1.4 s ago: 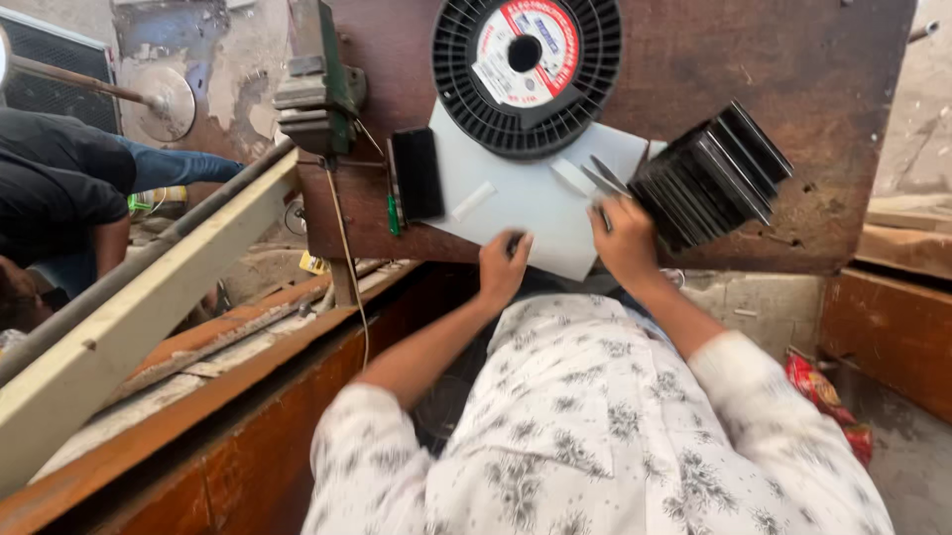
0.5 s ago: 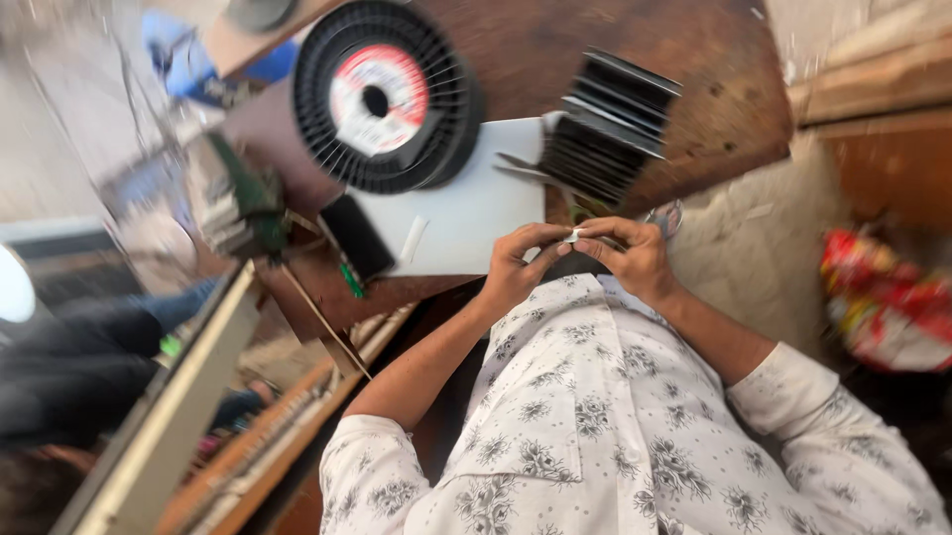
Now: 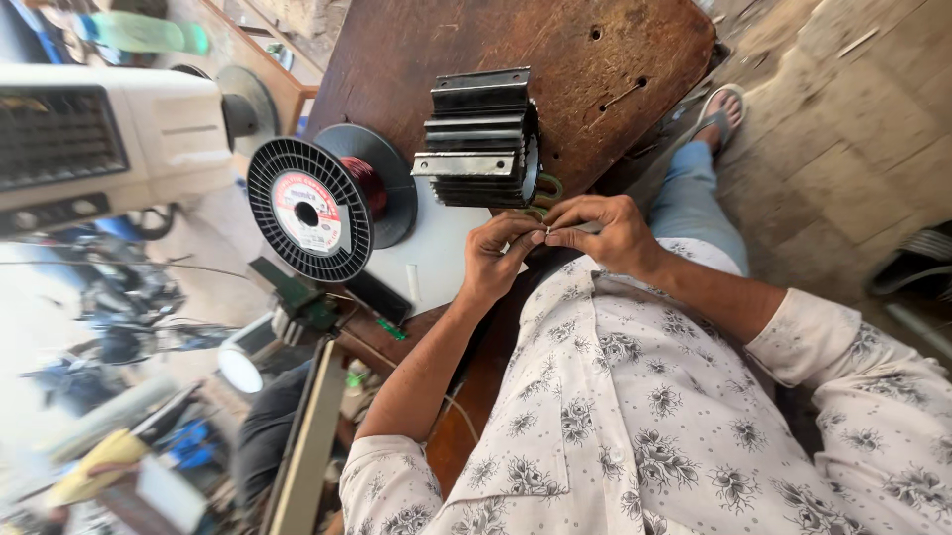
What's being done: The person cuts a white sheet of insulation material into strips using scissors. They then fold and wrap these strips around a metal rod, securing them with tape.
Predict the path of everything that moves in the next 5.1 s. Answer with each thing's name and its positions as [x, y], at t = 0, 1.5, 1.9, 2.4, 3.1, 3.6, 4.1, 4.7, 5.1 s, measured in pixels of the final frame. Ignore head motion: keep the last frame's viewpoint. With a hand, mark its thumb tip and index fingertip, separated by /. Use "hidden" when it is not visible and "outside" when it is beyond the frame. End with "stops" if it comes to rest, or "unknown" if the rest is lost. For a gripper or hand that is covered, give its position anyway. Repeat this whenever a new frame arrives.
black finned motor housing: [480, 138] [490, 132] [497, 141] [506, 141] [500, 136] [528, 132] [517, 130] [542, 128] [558, 134]
small folded white insulation piece: [546, 230] hidden [553, 178] [573, 177] hidden hidden hidden hidden hidden
left hand: [543, 235]/[541, 230] [466, 175]/[459, 159] [466, 180]/[459, 163] [466, 182]/[464, 170] [453, 149]/[459, 153] [472, 151]/[476, 151] [465, 141]/[472, 151] [482, 113]/[483, 122] [535, 90]/[540, 107]
right hand: [550, 242]/[549, 227] [541, 183]/[547, 176] [557, 192]/[561, 180] [573, 195]/[577, 182] [565, 185]/[569, 174] [567, 180]/[568, 171] [550, 168]/[549, 180] [561, 134]/[547, 141] [601, 132]/[588, 137]

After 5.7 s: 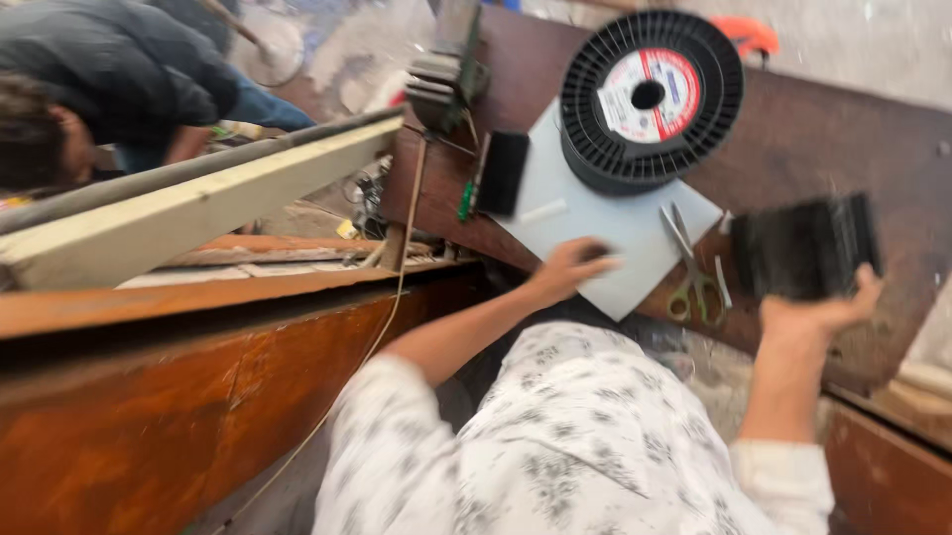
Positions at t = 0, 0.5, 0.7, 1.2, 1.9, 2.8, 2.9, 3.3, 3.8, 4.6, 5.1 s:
large white insulation sheet: [602, 223] [602, 223] [613, 201] [599, 200] [583, 190] [573, 159] [569, 152] [555, 155] [555, 155] [548, 185] [552, 205]
black finned motor housing: [803, 250] [913, 141] [909, 181] [863, 157] stops
black spool of copper wire: [647, 101] [647, 101] [647, 101] [647, 101] [702, 52] [663, 41] stops
black smartphone: [501, 174] [501, 174] [501, 174] [501, 174] [501, 174] [514, 114] [512, 112] [502, 74] [479, 79] [479, 101] [479, 101]
flat white template strip: [543, 211] [543, 211] [543, 211] [543, 211] [543, 211] [562, 170] [566, 170] [575, 164] [577, 173] [564, 236] [566, 260]
left hand: [610, 265]/[609, 256] [578, 264]/[579, 276] [614, 266]/[610, 279] [628, 271]/[632, 279] [583, 278]/[586, 282] [533, 155]/[495, 120] [529, 154]/[491, 120] [517, 109]/[505, 88] [525, 97]/[507, 75] [568, 281]/[572, 275] [568, 275]/[566, 268]
right hand: [867, 271]/[847, 224] outside/[944, 170] outside/[934, 193] [642, 200]/[670, 152] [733, 146]/[672, 69] [579, 183]/[583, 164] [582, 187]/[588, 169] [587, 179]/[600, 168] [591, 190]/[603, 181] [587, 260]/[592, 239] [598, 274]/[583, 256]

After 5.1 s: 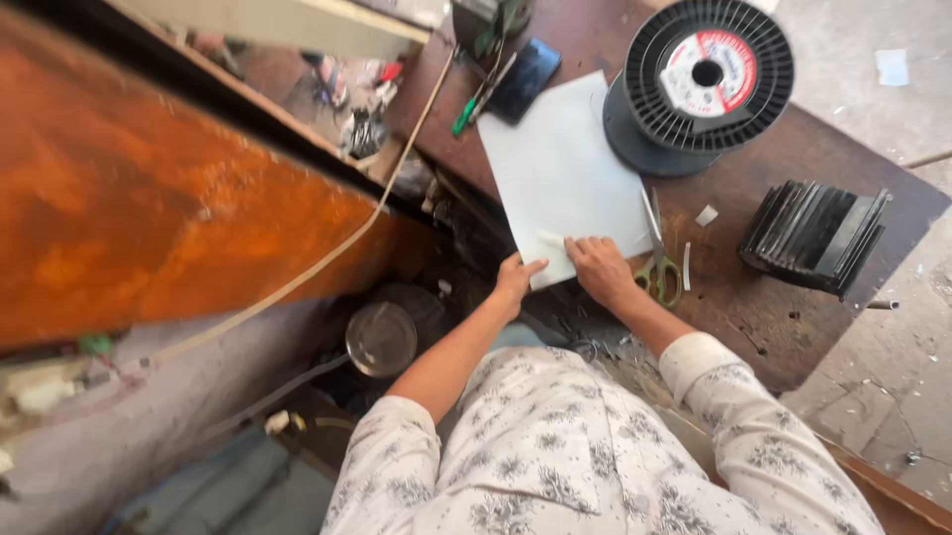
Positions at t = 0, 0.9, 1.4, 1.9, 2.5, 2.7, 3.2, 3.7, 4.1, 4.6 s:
large white insulation sheet: [565, 175] [575, 167] [581, 166] [575, 156] [630, 247] [631, 223] [565, 219] [568, 204] [575, 192] [588, 191]
flat white template strip: [552, 239] [560, 232] [634, 257] [679, 191] [622, 210] [601, 216] [562, 228] [571, 206] [577, 190] [540, 302]
left hand: [545, 261]/[543, 256] [555, 230]/[561, 242] [563, 206]/[566, 228] [549, 208]/[538, 258] [587, 263]/[622, 208] [578, 257]/[579, 259] [532, 254]/[533, 251] [534, 244]/[537, 247] [538, 285]/[543, 291] [531, 294]/[541, 284]
right hand: [576, 262]/[569, 241] [557, 243]/[565, 226] [635, 242]/[635, 242] [672, 193]/[671, 190] [688, 270]/[674, 255] [742, 89]/[726, 83] [570, 227]/[573, 221] [579, 203]/[582, 199] [583, 189]/[585, 184] [548, 281]/[547, 277]

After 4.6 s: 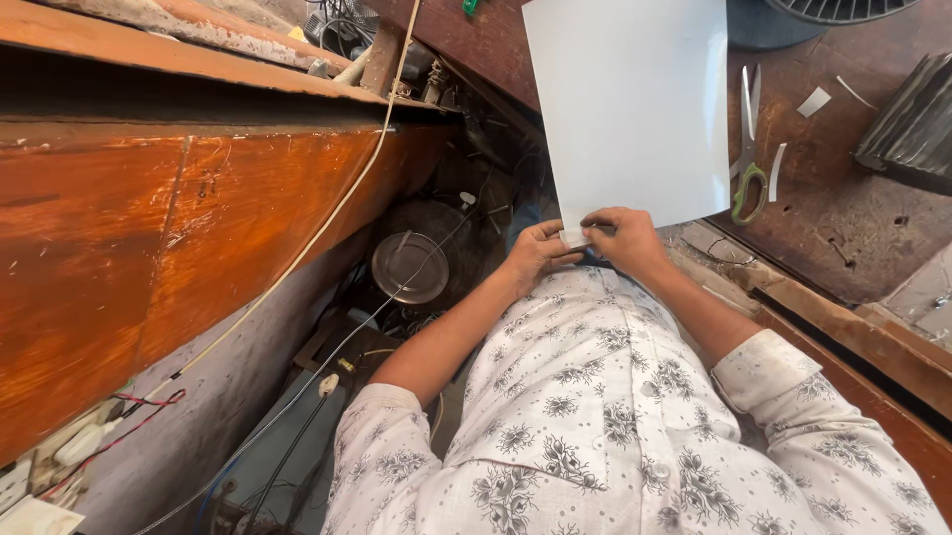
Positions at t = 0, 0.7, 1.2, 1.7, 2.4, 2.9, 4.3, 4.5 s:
large white insulation sheet: [632, 104] [612, 116] [613, 114] [605, 108] [601, 112] [600, 111] [601, 129] [601, 133]
green-handled scissors: [748, 152] [748, 152] [748, 152] [748, 152] [715, 139] [678, 294] [615, 239] [615, 239]
flat white template strip: [574, 238] [587, 226] [586, 230] [581, 219] [580, 215] [579, 209] stops
left hand: [568, 241]/[577, 224] [573, 224]/[564, 219] [578, 227]/[574, 222] [582, 219]/[581, 220] [578, 213]/[577, 210] [578, 206]/[577, 207] [577, 201]/[575, 199] [578, 201]/[575, 199]
right hand: [589, 230]/[586, 222] [665, 220]/[671, 214] [608, 223]/[606, 228] [718, 199]/[741, 174] [695, 201]/[748, 153] [640, 330]/[643, 299] [594, 295]/[594, 262] [594, 294]/[594, 262]

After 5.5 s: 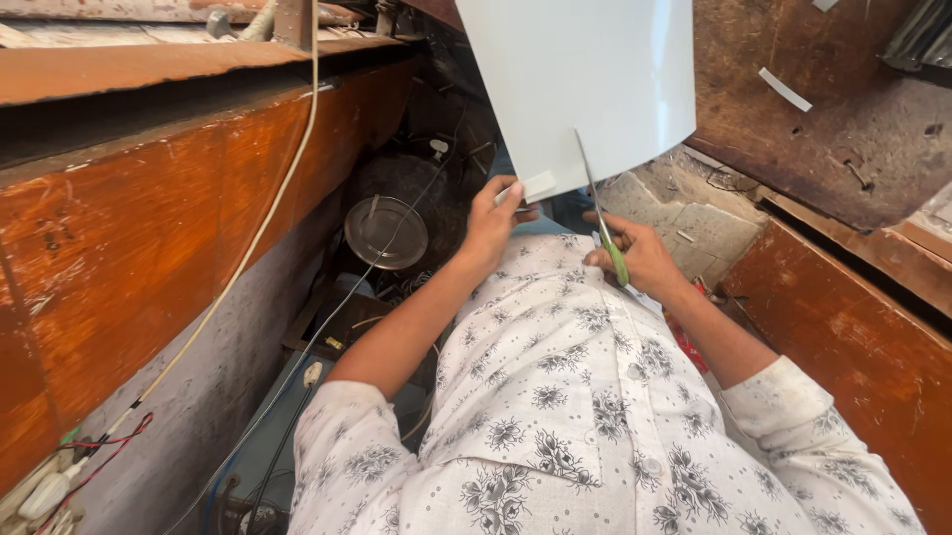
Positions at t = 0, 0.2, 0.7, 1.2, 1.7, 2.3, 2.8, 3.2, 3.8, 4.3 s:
large white insulation sheet: [588, 77] [590, 83] [609, 65] [609, 77] [603, 83] [606, 91] [613, 89] [604, 101] [602, 106] [593, 108]
green-handled scissors: [599, 217] [596, 217] [610, 217] [621, 208] [616, 207] [615, 200] [618, 206] [624, 196] [623, 206] [614, 188]
flat white template strip: [534, 184] [518, 178] [530, 123] [568, 118] [564, 118] [565, 129] [561, 116] [560, 114] [558, 107] [555, 117]
left hand: [521, 181]/[529, 181] [500, 185]/[510, 178] [506, 130]/[514, 121] [537, 129]/[541, 128] [533, 129]/[538, 127] [536, 141]/[540, 139] [529, 122]/[534, 116] [529, 121]/[534, 121] [525, 116]/[530, 115] [524, 127]/[529, 126]
right hand: [584, 259]/[587, 217] [581, 264]/[585, 223] [597, 259]/[599, 221] [604, 246]/[603, 220] [598, 243]/[601, 219] [601, 225]/[599, 215] [596, 244]/[605, 214] [605, 223]/[604, 201] [598, 229]/[604, 207] [596, 209]/[599, 185]

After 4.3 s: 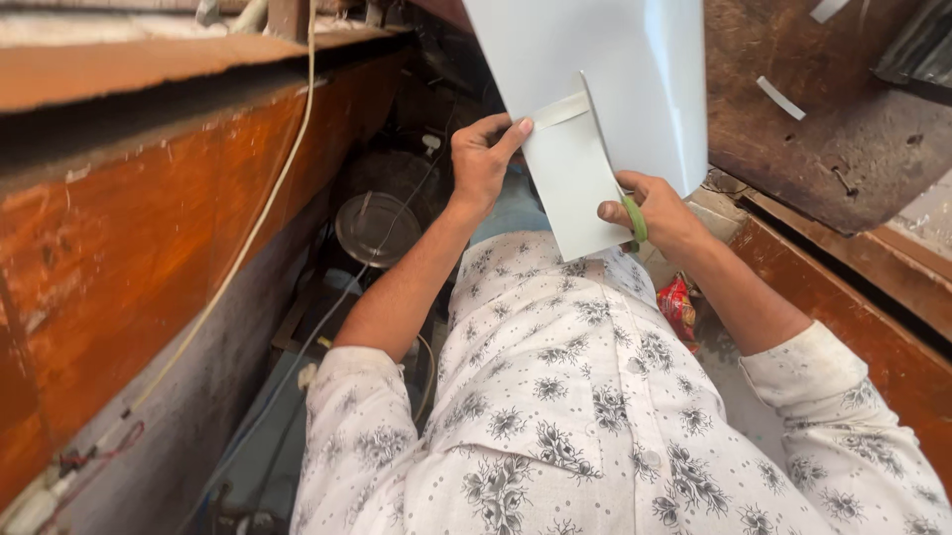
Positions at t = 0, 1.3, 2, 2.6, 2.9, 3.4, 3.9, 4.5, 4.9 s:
green-handled scissors: [617, 186] [626, 174] [622, 154] [621, 135] [622, 140] [617, 122] [618, 126] [613, 110] [609, 108]
flat white template strip: [559, 111] [542, 53] [549, 59] [540, 18] [541, 11] [539, 25] [536, 20] [547, 41] [547, 46]
left hand: [527, 122]/[531, 120] [511, 67]/[516, 59] [514, 77]/[521, 68] [503, 36]/[507, 19] [500, 33]/[502, 14] [501, 43]/[506, 28] [495, 39]/[500, 21] [506, 58]/[508, 41] [507, 65]/[511, 53]
right hand: [599, 208]/[600, 182] [599, 212]/[607, 177] [589, 188]/[601, 152] [604, 172]/[600, 132] [597, 182]/[600, 144] [601, 159]/[593, 123] [587, 172]/[596, 128] [586, 162]/[585, 116] [584, 157]/[582, 111]

